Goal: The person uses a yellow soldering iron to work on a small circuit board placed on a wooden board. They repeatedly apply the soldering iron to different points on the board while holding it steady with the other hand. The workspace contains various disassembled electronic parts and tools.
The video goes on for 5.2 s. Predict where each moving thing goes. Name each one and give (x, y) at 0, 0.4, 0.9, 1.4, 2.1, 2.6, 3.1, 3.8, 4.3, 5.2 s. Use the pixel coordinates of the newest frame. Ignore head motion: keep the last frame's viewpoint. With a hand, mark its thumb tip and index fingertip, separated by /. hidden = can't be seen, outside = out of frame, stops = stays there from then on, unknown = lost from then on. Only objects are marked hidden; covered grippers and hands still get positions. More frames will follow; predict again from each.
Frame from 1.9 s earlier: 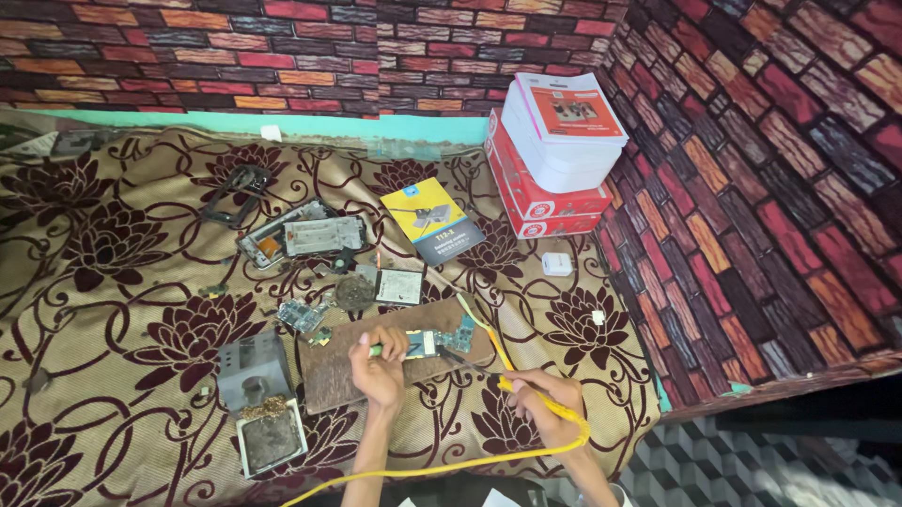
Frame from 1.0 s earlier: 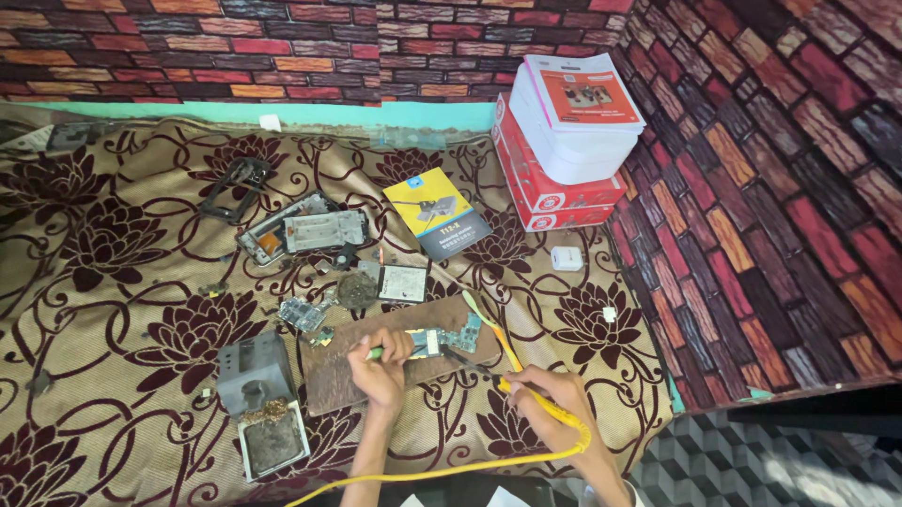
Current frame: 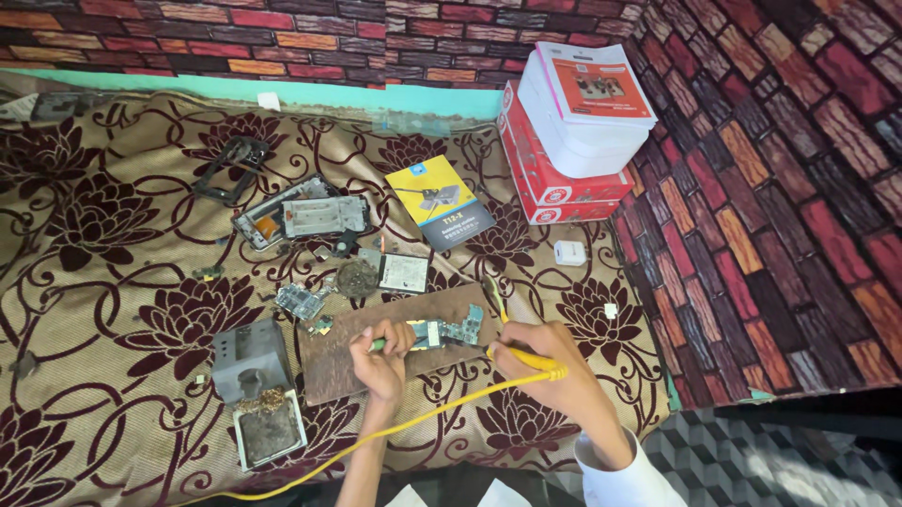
yellow soldering iron: (502, 351) (502, 349) (500, 343) (446, 272) (502, 328) (511, 364) (510, 367) (492, 338) (491, 310) (492, 321)
right hand: (497, 349)/(509, 357) (494, 350)/(502, 350) (497, 338)/(507, 345) (449, 267)/(442, 272) (512, 327)/(502, 321) (521, 365)/(513, 361) (520, 365)/(512, 363) (497, 333)/(498, 335) (493, 301)/(489, 310) (492, 312)/(499, 325)

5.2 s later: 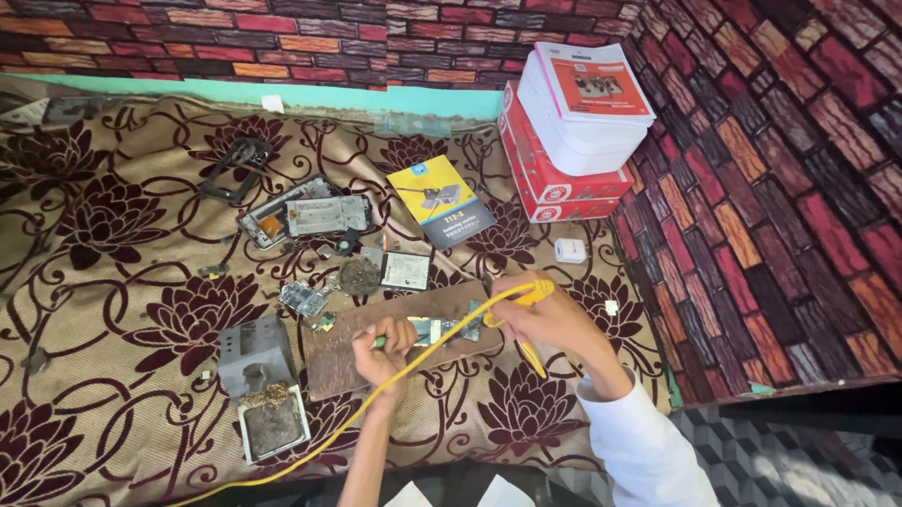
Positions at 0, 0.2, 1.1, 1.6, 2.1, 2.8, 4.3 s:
yellow soldering iron: (493, 318) (494, 323) (495, 321) (499, 331) (502, 322) (506, 333) (511, 348)
right hand: (494, 310)/(501, 322) (498, 320)/(500, 325) (493, 320)/(498, 325) (494, 329)/(502, 332) (506, 314)/(508, 328) (511, 324)/(519, 339) (517, 347)/(515, 353)

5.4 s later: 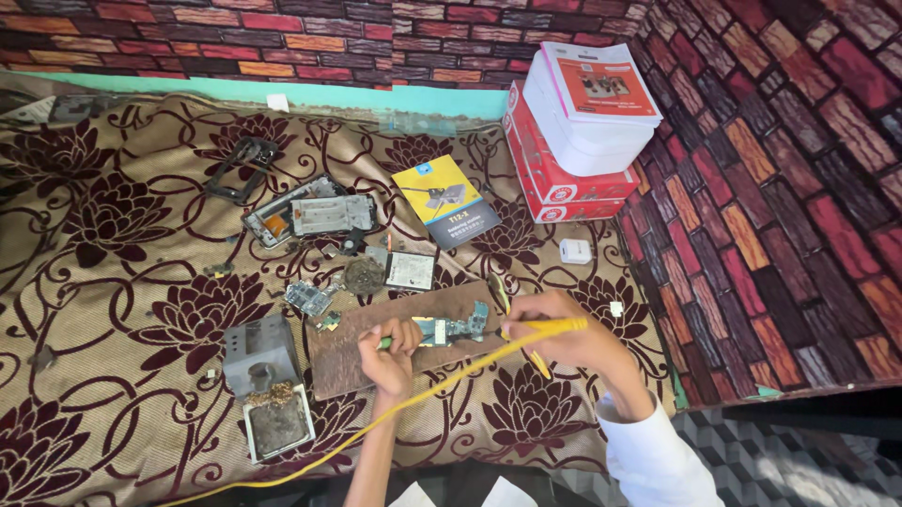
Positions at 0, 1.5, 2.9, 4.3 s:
right hand: (509, 331)/(514, 336) (509, 358)/(516, 344) (504, 339)/(516, 332) (499, 343)/(513, 339)

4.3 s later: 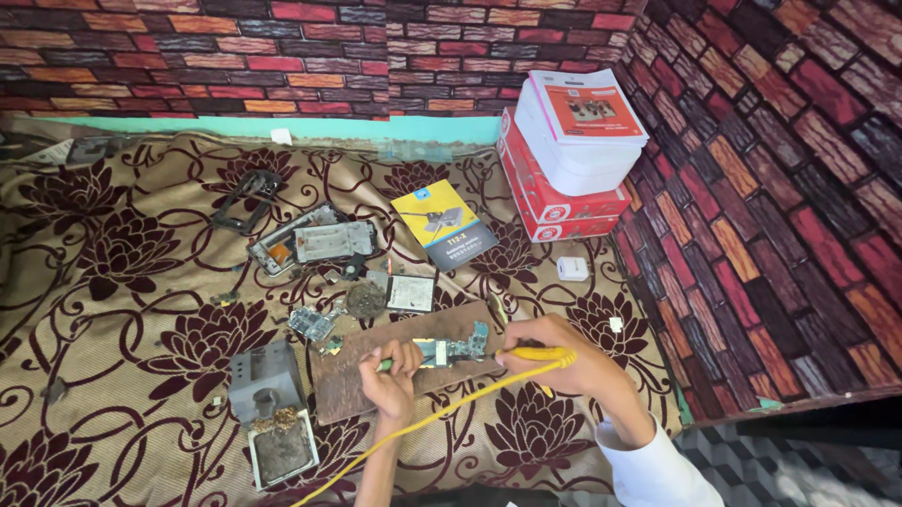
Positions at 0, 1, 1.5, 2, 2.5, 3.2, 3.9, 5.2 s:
yellow soldering iron: (506, 355) (525, 368) (529, 369) (530, 414) (507, 434) (494, 435) (500, 434) (501, 432)
right hand: (501, 362)/(515, 358) (526, 366)/(540, 373) (534, 364)/(543, 371) (539, 423)/(543, 421) (510, 442)/(514, 439) (493, 444)/(495, 447) (507, 441)/(506, 446) (507, 439)/(509, 443)

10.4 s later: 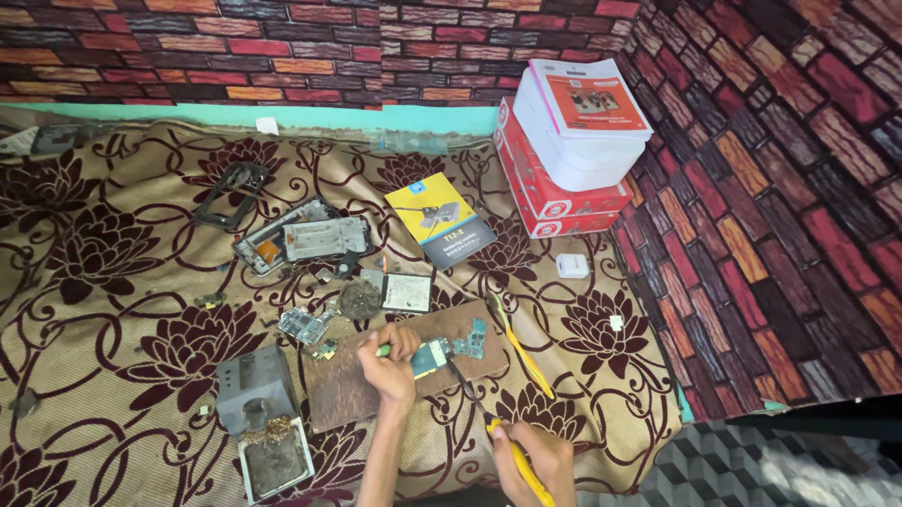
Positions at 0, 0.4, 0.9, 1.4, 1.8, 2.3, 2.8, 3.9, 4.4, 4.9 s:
yellow soldering iron: (496, 428) (497, 420) (503, 410) (500, 415) (511, 416) (506, 420) (484, 438) (504, 408) (488, 425) (478, 430)
right hand: (500, 431)/(504, 435) (496, 436)/(507, 434) (509, 435)/(511, 420) (490, 429)/(504, 412) (517, 415)/(523, 431) (507, 427)/(514, 432) (478, 446)/(485, 440) (508, 412)/(524, 426) (483, 442)/(495, 439) (475, 446)/(484, 446)

